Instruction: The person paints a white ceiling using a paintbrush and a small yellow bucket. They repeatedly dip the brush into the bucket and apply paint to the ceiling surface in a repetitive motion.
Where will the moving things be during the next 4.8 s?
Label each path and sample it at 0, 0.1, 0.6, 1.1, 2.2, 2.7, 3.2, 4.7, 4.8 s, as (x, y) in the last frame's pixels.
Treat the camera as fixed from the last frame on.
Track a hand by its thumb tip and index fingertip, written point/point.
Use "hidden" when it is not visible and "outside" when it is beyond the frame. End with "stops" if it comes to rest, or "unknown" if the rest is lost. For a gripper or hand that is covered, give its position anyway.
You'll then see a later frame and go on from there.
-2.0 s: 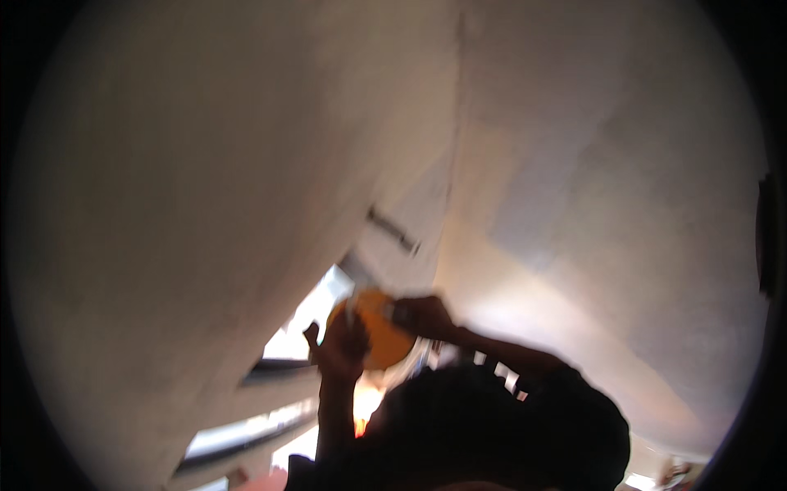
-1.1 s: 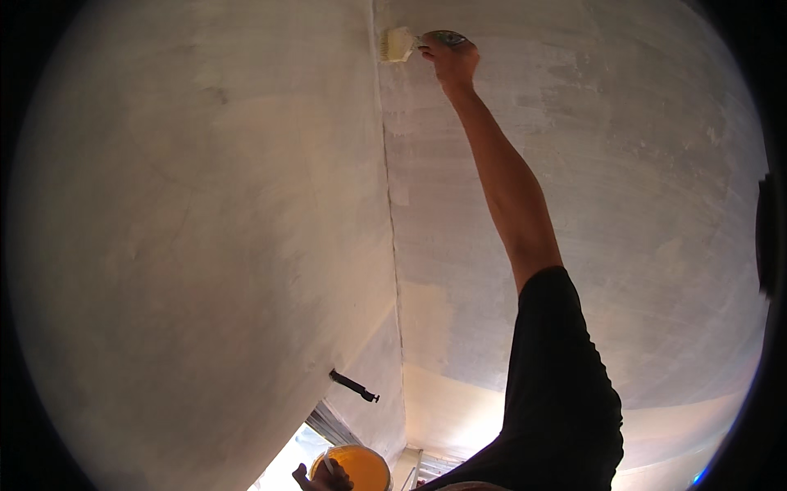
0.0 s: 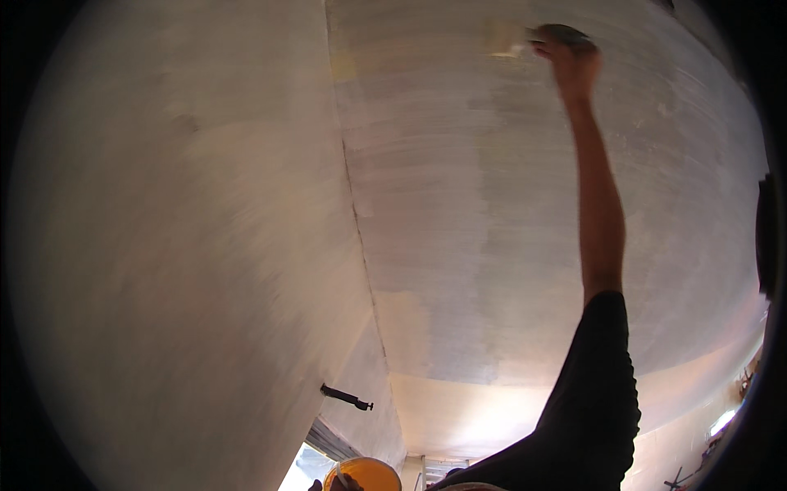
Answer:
wide flat paintbrush: (531, 38) (458, 33) (360, 49) (622, 58) (395, 49) (639, 70) (411, 22) (404, 3) (384, 4)
right hand: (541, 32)/(537, 31) (468, 24)/(468, 28) (363, 40)/(371, 41) (625, 54)/(623, 50) (395, 41)/(406, 41) (648, 63)/(646, 62) (418, 12)/(424, 14) outside outside

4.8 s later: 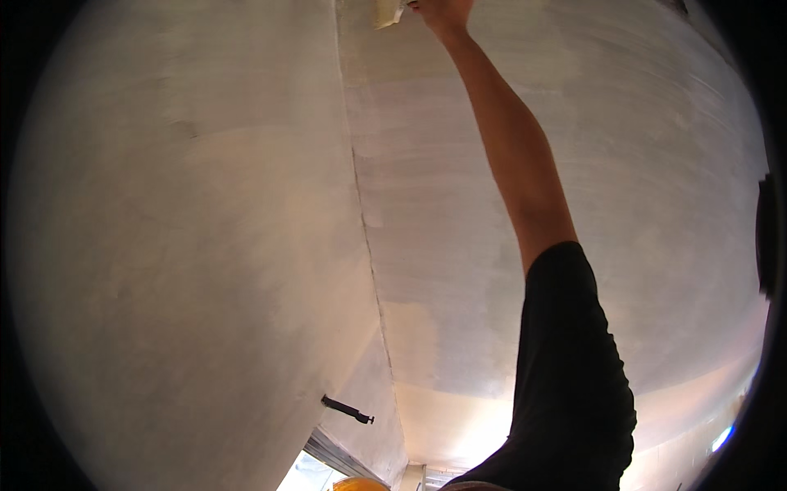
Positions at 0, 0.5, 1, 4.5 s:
wide flat paintbrush: (397, 10) (382, 12) (635, 23) hidden
left hand: outside outside (310, 485)/(339, 485) (303, 486)/(331, 487)
right hand: outside outside outside/(653, 2) outside

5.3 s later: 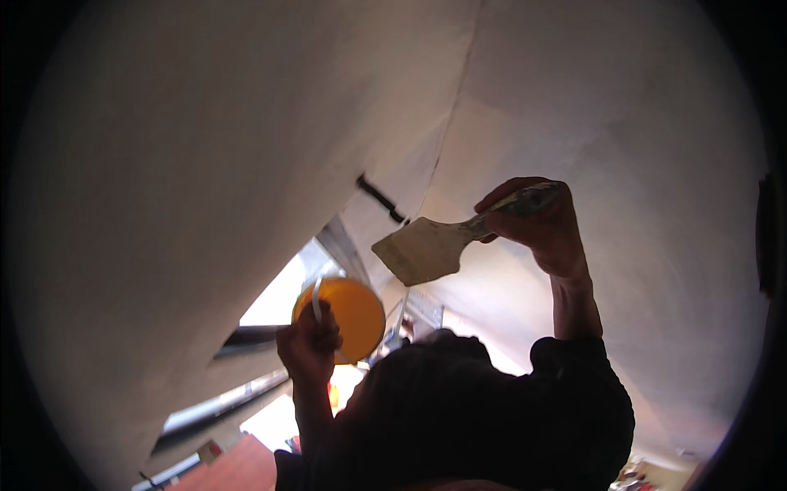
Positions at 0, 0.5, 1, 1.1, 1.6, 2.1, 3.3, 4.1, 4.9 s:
small yellow paint bucket: (341, 320) (335, 316) (343, 318) (344, 319) (347, 320) (355, 308) (357, 311) (353, 310) (365, 316)
wide flat paintbrush: (457, 237) (373, 283) (358, 296) (359, 299) (359, 293) (361, 306) (368, 293) (361, 293) (375, 286)
left hand: (288, 320)/(322, 303) (281, 321)/(329, 306) (284, 315)/(338, 303) (286, 312)/(340, 302) (289, 314)/(339, 301) (289, 306)/(335, 284) (307, 299)/(347, 292) (306, 307)/(341, 301) (324, 303)/(346, 304)
right hand: (494, 220)/(488, 206) (379, 281)/(377, 274) (362, 300)/(363, 294) (363, 300)/(365, 296) (369, 303)/(364, 287) (358, 316)/(360, 306) (369, 301)/(366, 290) (369, 306)/(363, 287) (377, 303)/(371, 285)

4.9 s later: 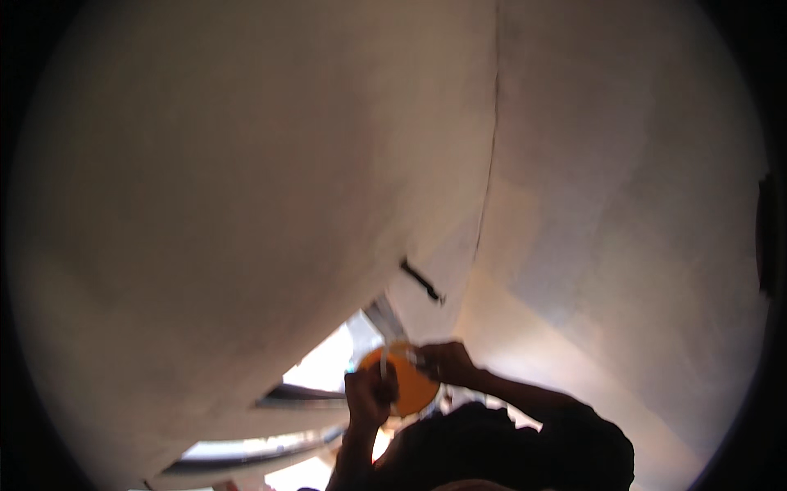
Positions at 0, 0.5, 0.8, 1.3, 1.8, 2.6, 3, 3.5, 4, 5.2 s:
wide flat paintbrush: (412, 356) (402, 357) (410, 356) (404, 361) (404, 356) (406, 358) (407, 371) (413, 366) (408, 359) (552, 180)
left hand: (364, 367)/(385, 369) (355, 338)/(381, 343) (359, 352)/(388, 356) (351, 344)/(384, 349) (343, 358)/(378, 359) (350, 357)/(383, 359) (354, 353)/(385, 356) (346, 355)/(382, 356) (343, 360)/(384, 360) (347, 347)/(380, 353)
right hand: (414, 371)/(408, 354) (399, 364)/(405, 364) (409, 362)/(405, 348) (404, 370)/(400, 363) (409, 368)/(404, 353) (411, 369)/(407, 357) (406, 380)/(401, 372) (412, 373)/(409, 362) (413, 370)/(411, 356) (582, 193)/(576, 186)

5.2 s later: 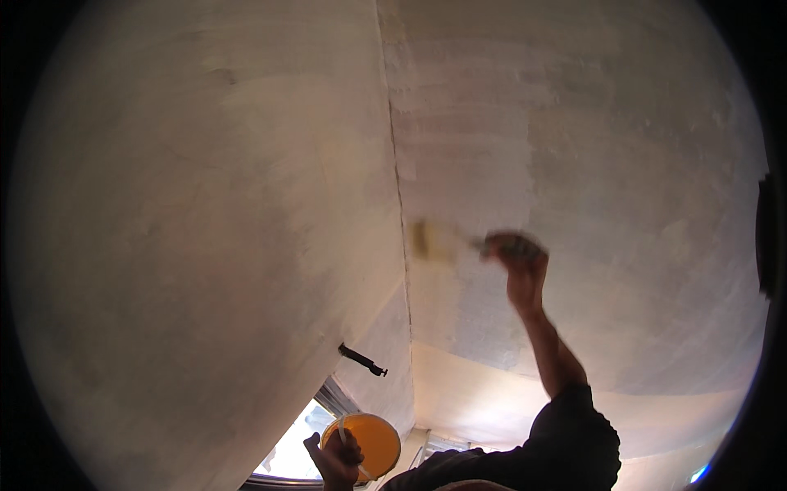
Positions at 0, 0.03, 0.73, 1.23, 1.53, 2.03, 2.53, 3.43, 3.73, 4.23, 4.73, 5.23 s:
small yellow paint bucket: (362, 447) (361, 448) (368, 447) (368, 447) (367, 449) (370, 452) (368, 453) (372, 447) (358, 453) (344, 452) (348, 449) (353, 450)
wide flat paintbrush: (467, 243) (474, 214) (427, 49) (499, 51) (670, 105) (504, 41) (421, 44) (658, 112) (463, 299) (376, 426) (363, 439) (366, 432)
left hand: (313, 429)/(346, 430) (313, 430)/(345, 432) (317, 437)/(347, 437) (311, 432)/(345, 430) (315, 432)/(346, 434) (327, 440)/(352, 442) (321, 447)/(348, 445) (323, 437)/(352, 440) (303, 440)/(340, 435) (293, 449)/(336, 440) (293, 445)/(339, 436) (297, 442)/(341, 434)
right hand: (497, 247)/(491, 242) (503, 219)/(497, 214) (436, 44)/(438, 47) (511, 46)/(516, 48) (684, 110)/(683, 105) (516, 37)/(517, 39) (424, 35)/(434, 41) (688, 124)/(682, 112) (492, 284)/(488, 273) (383, 421)/(379, 415) (366, 443)/(370, 438) (371, 438)/(370, 428)

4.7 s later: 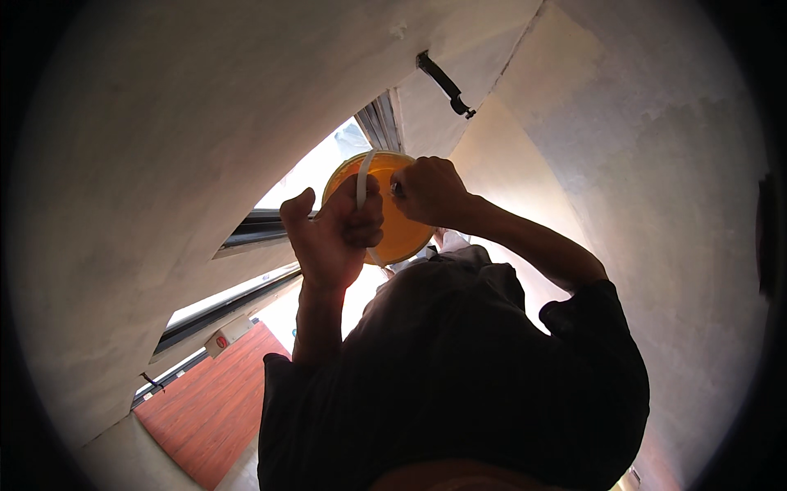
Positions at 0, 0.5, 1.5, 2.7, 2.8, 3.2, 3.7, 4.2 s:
left hand: (304, 187)/(375, 184) (311, 182)/(379, 181) (327, 183)/(378, 185) (331, 181)/(379, 185) (332, 181)/(378, 184) (331, 173)/(376, 176) (333, 173)/(377, 178) (324, 187)/(374, 176)
right hand: (398, 195)/(405, 189) (410, 193)/(414, 178) (414, 206)/(404, 185) (412, 205)/(408, 182) (411, 206)/(406, 184) (403, 207)/(399, 201) (399, 207)/(397, 196) (412, 206)/(414, 190)

